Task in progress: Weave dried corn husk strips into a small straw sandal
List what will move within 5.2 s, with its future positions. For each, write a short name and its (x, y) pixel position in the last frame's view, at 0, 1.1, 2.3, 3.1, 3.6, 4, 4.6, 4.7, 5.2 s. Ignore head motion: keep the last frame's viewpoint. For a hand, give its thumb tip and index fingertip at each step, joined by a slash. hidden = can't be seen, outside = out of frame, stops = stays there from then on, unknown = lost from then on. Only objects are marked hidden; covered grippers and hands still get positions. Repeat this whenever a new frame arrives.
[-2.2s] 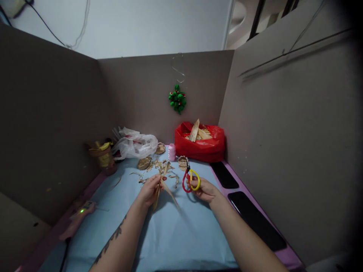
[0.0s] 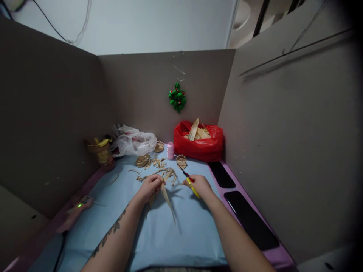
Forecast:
red and yellow scissors: (189, 181) (184, 187) (188, 187) stops
braided corn husk cord: (163, 181) (173, 184) hidden (162, 175) (167, 182) (169, 184) (165, 181) (168, 182) (168, 183)
left hand: (164, 179)/(163, 184) (175, 188)/(174, 193) unknown
right hand: (183, 183)/(187, 186) (181, 177)/(182, 177) (225, 161)/(227, 164) unknown

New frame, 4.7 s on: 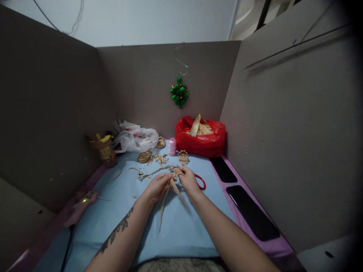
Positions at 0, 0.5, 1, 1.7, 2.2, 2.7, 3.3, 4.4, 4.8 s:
right hand: (175, 170)/(177, 174) (175, 171)/(174, 170) (176, 175)/(176, 175) (213, 156)/(217, 158) (174, 180)/(175, 179) (175, 178)/(175, 179) (175, 178)/(174, 177) (174, 179)/(174, 183) (166, 187)/(164, 182)

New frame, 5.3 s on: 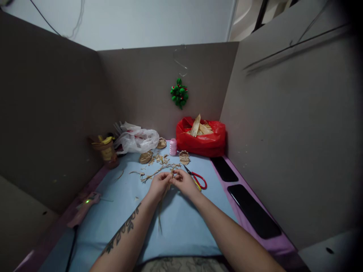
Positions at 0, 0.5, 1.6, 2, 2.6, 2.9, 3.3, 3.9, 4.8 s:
braided corn husk cord: (172, 175) (175, 176) (179, 174) (175, 173) (175, 173) (174, 173) (166, 172) (173, 172) (175, 173)
left hand: (173, 175)/(173, 178) (176, 178)/(173, 179) (176, 183)/(179, 178) (177, 177)/(177, 178) (174, 175)/(173, 181) (174, 175)/(172, 180) (169, 170)/(168, 176) (172, 175)/(172, 181) (175, 176)/(177, 179)
right hand: (171, 179)/(172, 173) (176, 177)/(177, 179) (179, 174)/(179, 176) (177, 175)/(177, 178) (177, 175)/(176, 178) (176, 176)/(175, 181) (170, 180)/(164, 177) (174, 176)/(176, 179) (177, 174)/(177, 175)

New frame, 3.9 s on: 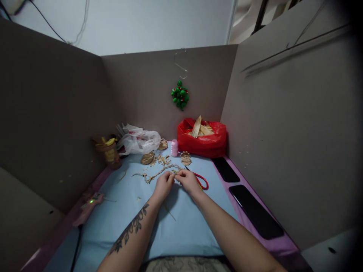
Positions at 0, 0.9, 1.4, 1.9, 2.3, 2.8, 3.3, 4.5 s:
left hand: (174, 176)/(174, 182) (177, 177)/(179, 180) (175, 180)/(180, 176) (178, 180)/(178, 181) (178, 179)/(178, 183) (177, 179)/(177, 179) stops

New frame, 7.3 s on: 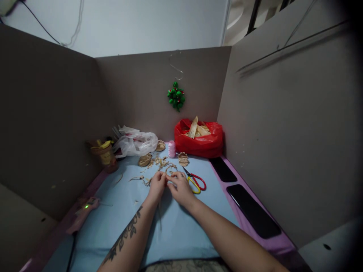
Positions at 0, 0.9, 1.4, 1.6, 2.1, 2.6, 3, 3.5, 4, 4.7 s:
braided corn husk cord: (167, 173) (173, 175) (178, 173) (179, 174) (174, 176) (171, 176) (165, 177) (162, 169) (167, 135) (171, 134)
left hand: (166, 173)/(166, 178) (171, 178)/(173, 181) (178, 184)/(181, 177) (177, 189)/(181, 176) (176, 182)/(177, 183) (171, 179)/(170, 185) (165, 178)/(166, 182) (161, 167)/(162, 171) (165, 137)/(167, 139) (168, 145)/(173, 139)
right hand: (170, 184)/(165, 177) (176, 178)/(176, 179) (179, 175)/(179, 178) (179, 174)/(180, 177) (176, 179)/(176, 180) (172, 179)/(174, 182) (166, 183)/(162, 182) (163, 170)/(162, 169) (167, 136)/(169, 139) (170, 135)/(172, 138)

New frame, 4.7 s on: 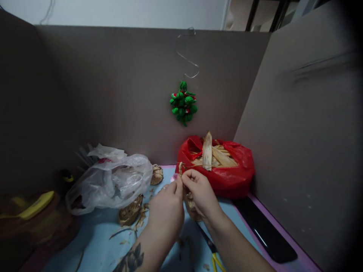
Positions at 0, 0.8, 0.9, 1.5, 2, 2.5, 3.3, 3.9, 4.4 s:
braided corn husk cord: (181, 172) (176, 179) (176, 177) (169, 177) (175, 177) (178, 179) (176, 179) (176, 180) (166, 176)
left hand: (177, 196)/(183, 180) (176, 184)/(177, 192) (176, 183)/(176, 192) (169, 177)/(168, 184) (174, 180)/(173, 187) (175, 185)/(178, 189) (175, 186)/(178, 190) (174, 183)/(172, 191) (167, 176)/(168, 182)
right hand: (181, 176)/(184, 181) (176, 180)/(179, 185) (176, 180)/(180, 185) (173, 188)/(166, 184) (175, 183)/(174, 184) (182, 181)/(182, 186) (174, 182)/(178, 187) (177, 183)/(180, 185) (172, 190)/(165, 180)

